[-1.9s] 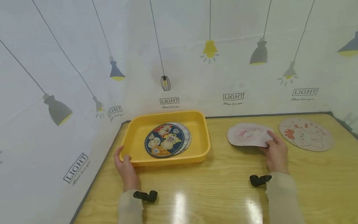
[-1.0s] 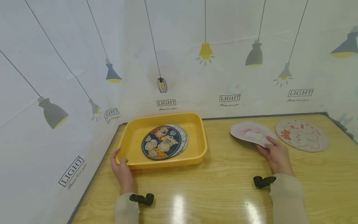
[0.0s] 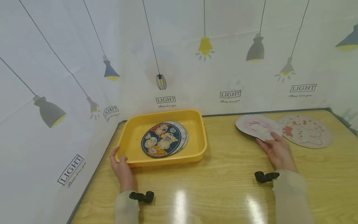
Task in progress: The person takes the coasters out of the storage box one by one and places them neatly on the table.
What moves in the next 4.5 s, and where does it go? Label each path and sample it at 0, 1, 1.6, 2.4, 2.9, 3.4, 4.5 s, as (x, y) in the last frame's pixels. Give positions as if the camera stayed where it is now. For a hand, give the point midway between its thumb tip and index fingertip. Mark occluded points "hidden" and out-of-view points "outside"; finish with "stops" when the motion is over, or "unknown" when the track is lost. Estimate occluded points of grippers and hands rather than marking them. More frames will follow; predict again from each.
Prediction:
right hand: (265, 135) (259, 137) (261, 137) (262, 135) (260, 130) (256, 131) (238, 125)

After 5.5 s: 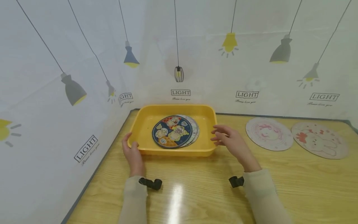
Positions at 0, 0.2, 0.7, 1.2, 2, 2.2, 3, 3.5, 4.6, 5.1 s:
right hand: (213, 129) (207, 132) (200, 133) (196, 130) (186, 138) (185, 139) (181, 137) (181, 135) (182, 131) (182, 135)

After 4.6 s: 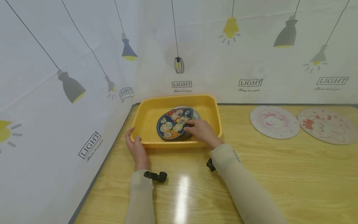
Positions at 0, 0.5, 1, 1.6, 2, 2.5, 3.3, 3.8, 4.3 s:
dark blue cartoon coaster: (175, 124) (178, 127) (177, 126) (176, 124) (176, 122) (180, 117) (182, 109) (186, 105) (211, 115)
right hand: (184, 124) (185, 129) (187, 129) (187, 124) (186, 123) (190, 118) (195, 114) (200, 112) (219, 112)

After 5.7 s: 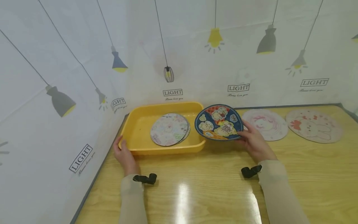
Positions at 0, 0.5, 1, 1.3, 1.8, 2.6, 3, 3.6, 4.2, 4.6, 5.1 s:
dark blue cartoon coaster: (219, 123) (234, 114) (225, 120) (223, 124) (223, 126) stops
right hand: (236, 124) (247, 120) (235, 123) (233, 125) (233, 128) (234, 129) (238, 127) (240, 127) (236, 130) (238, 130) (240, 127)

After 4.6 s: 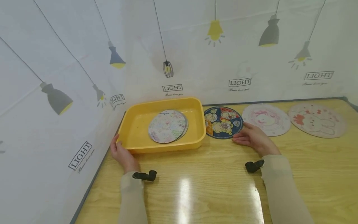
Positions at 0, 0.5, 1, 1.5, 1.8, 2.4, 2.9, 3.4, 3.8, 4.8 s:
right hand: (239, 126) (241, 123) (235, 117) (221, 114) (216, 115) (202, 124) (192, 127) (183, 122) (179, 121) (176, 134)

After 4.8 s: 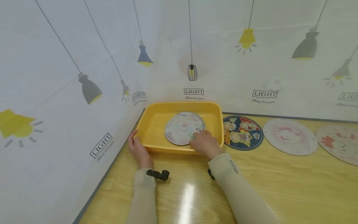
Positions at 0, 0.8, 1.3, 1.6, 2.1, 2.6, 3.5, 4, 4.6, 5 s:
right hand: (192, 137) (187, 134) (188, 137) (192, 134) (196, 131) (195, 131) (195, 131) (200, 121) (200, 119) (200, 118)

